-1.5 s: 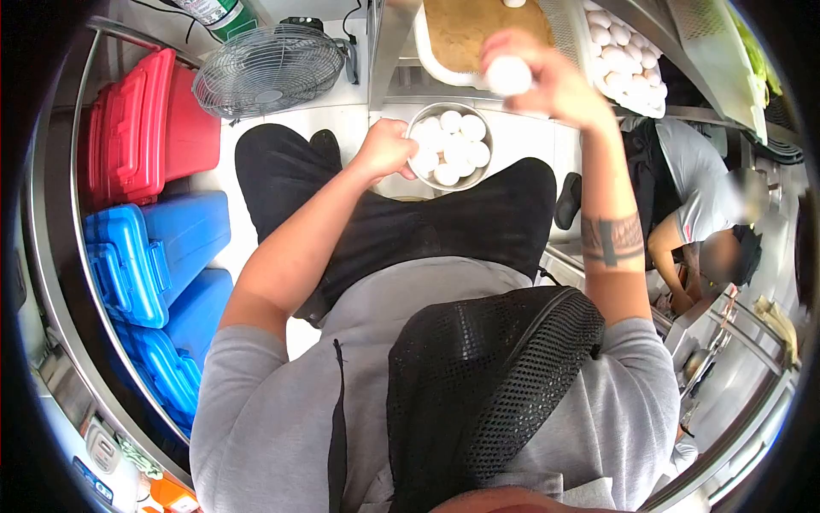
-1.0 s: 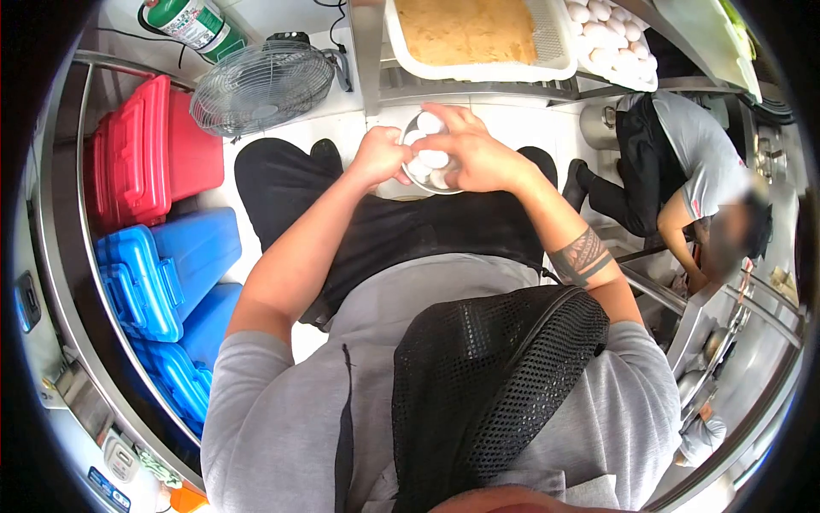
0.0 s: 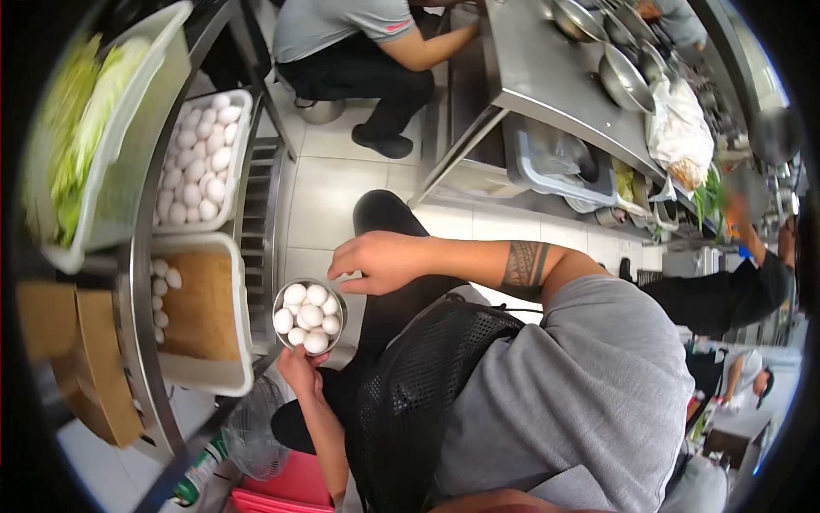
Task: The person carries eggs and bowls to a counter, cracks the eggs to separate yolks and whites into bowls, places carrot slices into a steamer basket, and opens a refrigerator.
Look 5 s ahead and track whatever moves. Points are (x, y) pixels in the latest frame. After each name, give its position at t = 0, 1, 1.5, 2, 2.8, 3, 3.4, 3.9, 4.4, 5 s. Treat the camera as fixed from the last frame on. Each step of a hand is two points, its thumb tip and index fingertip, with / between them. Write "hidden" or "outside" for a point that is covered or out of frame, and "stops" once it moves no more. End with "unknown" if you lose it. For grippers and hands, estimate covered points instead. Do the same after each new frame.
steel container of white eggs: (309, 317) (539, 25) (686, 102) (748, 260) (751, 338) (753, 343) (751, 337) (752, 317) (755, 290) (757, 273)
steel bowl with a single yolk: (625, 80) (672, 109) (700, 317) (724, 347) (723, 377) (730, 371) (735, 355) (741, 325) (738, 313) (746, 298)
left hand: (303, 341)/(304, 334) outside/(519, 1) (696, 70)/(682, 78) (761, 246)/(753, 247) (758, 327)/(755, 330) (759, 334)/(756, 335) (755, 332)/(753, 333) (756, 315)/(754, 315) (758, 287)/(756, 287) (759, 272)/(757, 272)
right hand: (349, 292)/(335, 280) (672, 147)/(662, 148) (689, 351)/(682, 348) (714, 369)/(712, 371) (717, 386)/(715, 385) (724, 380)/(722, 380) (730, 366)/(729, 366) (736, 333)/(734, 333) (735, 318)/(733, 319) (743, 304)/(742, 305)

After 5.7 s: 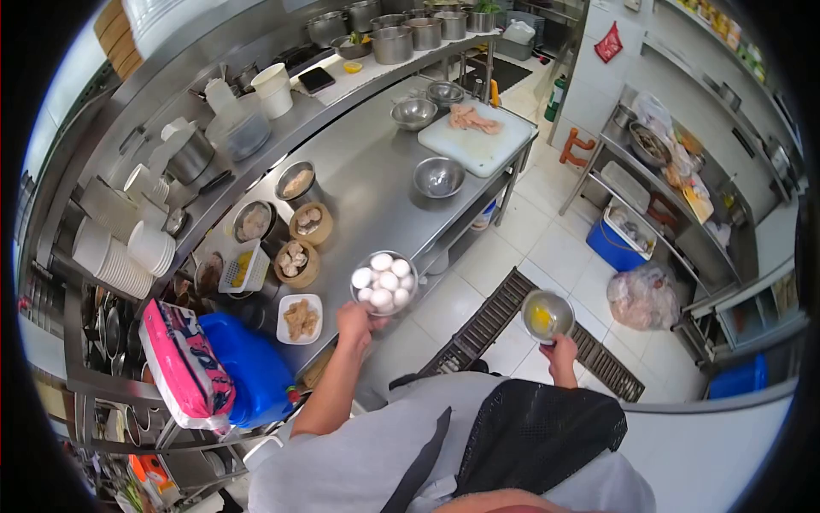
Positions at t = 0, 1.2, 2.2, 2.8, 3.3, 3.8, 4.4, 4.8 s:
steel container of white eggs: (383, 283) (372, 183) stops
steel bowl with a single yolk: (547, 315) (469, 148) (472, 131) stops
white egg: hidden hidden (406, 194) (435, 193) (441, 168) (442, 170) (436, 179) (435, 181)
white egg: hidden hidden hidden (372, 169) (440, 122) (448, 147) (443, 164) (443, 171)
left hand: (372, 306)/(373, 301) (382, 182)/(364, 184) (406, 187)/(403, 193) (441, 188)/(429, 192) (451, 167)/(436, 165) (452, 172)/(437, 170) (445, 165)/(439, 170) (445, 171)/(436, 175)
right hand: (555, 336)/(554, 336) (492, 130)/(496, 128) (415, 156)/(402, 152) (377, 173)/(367, 170) (438, 126)/(430, 122) (444, 146)/(441, 150) (446, 162)/(435, 168) (447, 170)/(437, 173)

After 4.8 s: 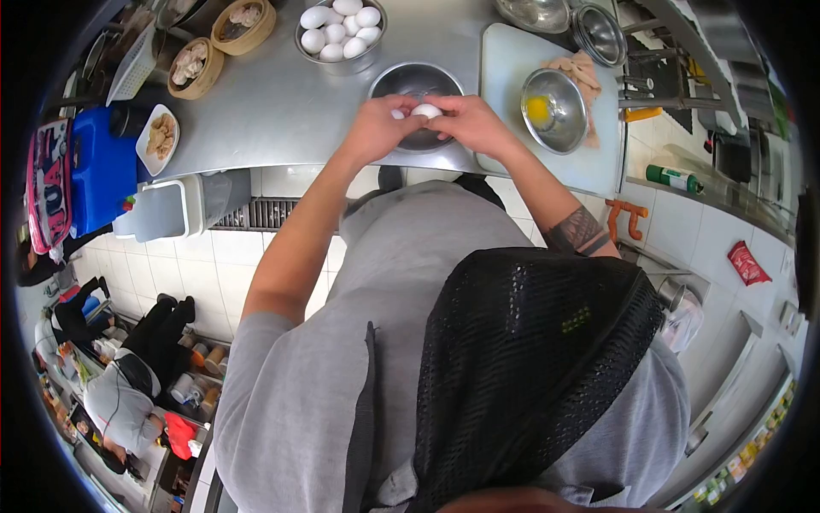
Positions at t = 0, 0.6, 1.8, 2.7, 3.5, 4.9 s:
white egg: (397, 114) (406, 116) (398, 95) (161, 243) (243, 234) (425, 109)
white egg: (427, 113) (423, 112) (442, 95) (161, 232) hidden hidden
white egg: hidden hidden hidden hidden (339, 26) (471, 84)
left hand: (424, 120)/(416, 106) (423, 123)/(416, 106) (430, 91)/(418, 81) (165, 232)/(152, 232) (252, 237)/(251, 231) (437, 123)/(426, 94)
right hand: (428, 121)/(424, 103) (426, 121)/(414, 105) (449, 109)/(449, 84) (252, 203)/(256, 182) (336, 35)/(337, 16) (476, 79)/(459, 72)

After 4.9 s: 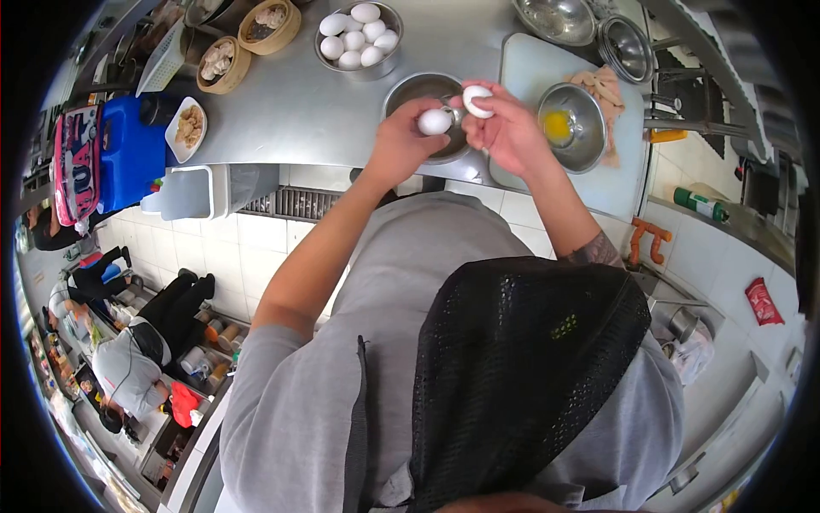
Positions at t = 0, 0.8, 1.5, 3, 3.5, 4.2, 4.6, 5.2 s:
white egg: (434, 122) (417, 129) hidden (233, 207) (328, 171) (439, 124) (408, 129) (415, 126)
white egg: (478, 100) (436, 123) (437, 98) hidden hidden hidden hidden hidden
white egg: hidden hidden hidden (352, 43) (414, 32) (482, 112) (449, 116) (443, 122)
left hand: (445, 136)/(437, 107) (434, 135)/(429, 119) (419, 110)/(420, 84) (238, 211)/(239, 204) (339, 181)/(331, 156) (448, 139)/(441, 112) (437, 128)/(433, 115) (435, 133)/(430, 121)
right hand: (482, 96)/(466, 87) (440, 134)/(434, 114) (456, 109)/(446, 89) (339, 45)/(348, 25) (411, 24)/(404, 19) (480, 108)/(472, 92) (456, 115)/(444, 106) (443, 131)/(439, 117)

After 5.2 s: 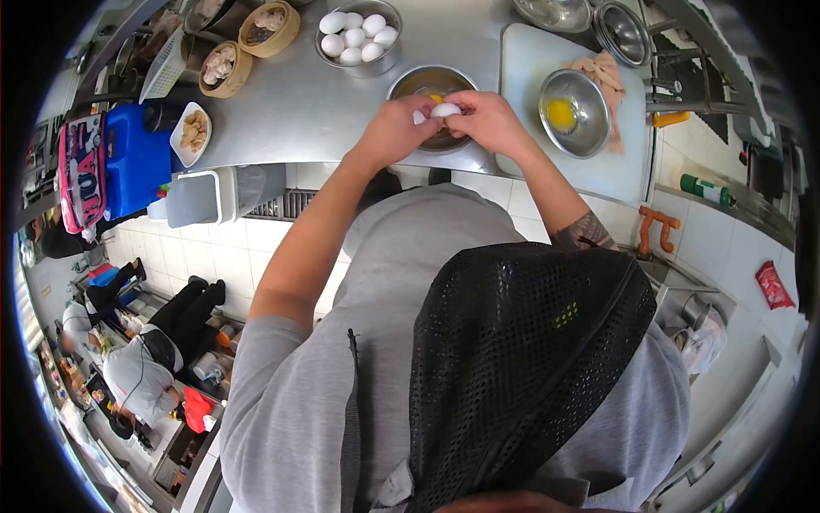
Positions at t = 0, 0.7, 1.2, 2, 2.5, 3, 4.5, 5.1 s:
white egg: (419, 117) (409, 109) (401, 104) (186, 213) (245, 192) (431, 111) (420, 119) hidden
white egg: (446, 112) (444, 106) (428, 85) hidden hidden hidden hidden hidden
white egg: hidden hidden hidden hidden (354, 11) (477, 82) (439, 110) (442, 98)
left hand: (439, 122)/(433, 111) (427, 117)/(430, 97) (429, 106)/(422, 75) (189, 212)/(187, 214) (251, 195)/(254, 181) (440, 126)/(432, 96) (435, 123)/(434, 108) (423, 109)/(430, 87)
right hand: (447, 120)/(442, 107) (453, 115)/(447, 97) (431, 91)/(435, 80) (269, 105)/(288, 71) (346, 18)/(354, 8) (456, 85)/(473, 53) (440, 122)/(437, 102) (458, 112)/(447, 89)

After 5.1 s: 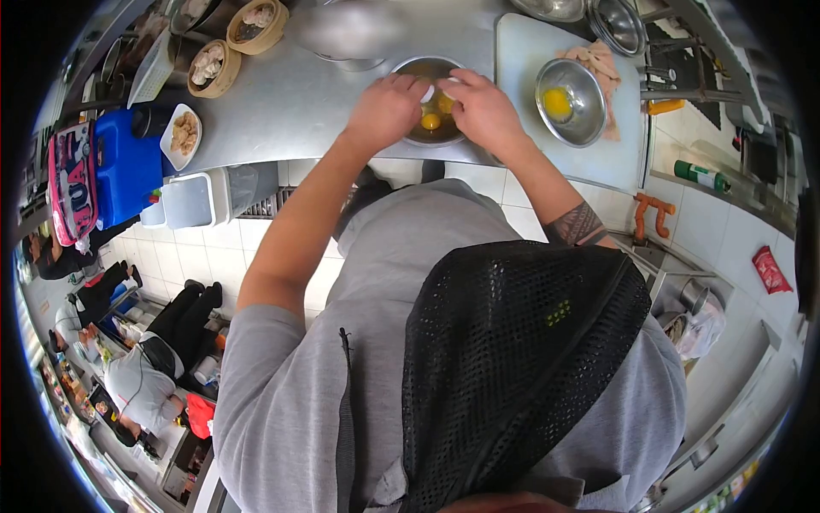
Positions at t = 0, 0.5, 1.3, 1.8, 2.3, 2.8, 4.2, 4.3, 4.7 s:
white egg: hidden hidden (193, 219) (217, 214) (247, 209) (348, 134) (415, 101) (416, 102) hidden
white egg: (438, 90) (401, 84) hidden hidden hidden hidden hidden hidden hidden
white egg: hidden hidden hidden hidden (346, 27) (419, 69) (439, 95) stops
left hand: (419, 101)/(426, 78) (403, 103)/(398, 75) (200, 217)/(194, 219) (203, 208)/(203, 207) (249, 207)/(250, 201) (357, 147)/(345, 120) (434, 107)/(425, 94) (434, 107)/(426, 93) (421, 102)/(421, 80)
right hand: (455, 103)/(443, 81) (407, 91)/(408, 70) (269, 162)/(275, 124) (294, 118)/(300, 93) (342, 40)/(356, 23) (413, 49)/(405, 49) (440, 106)/(436, 87) (440, 105)/(437, 84) (452, 100)/(441, 79)

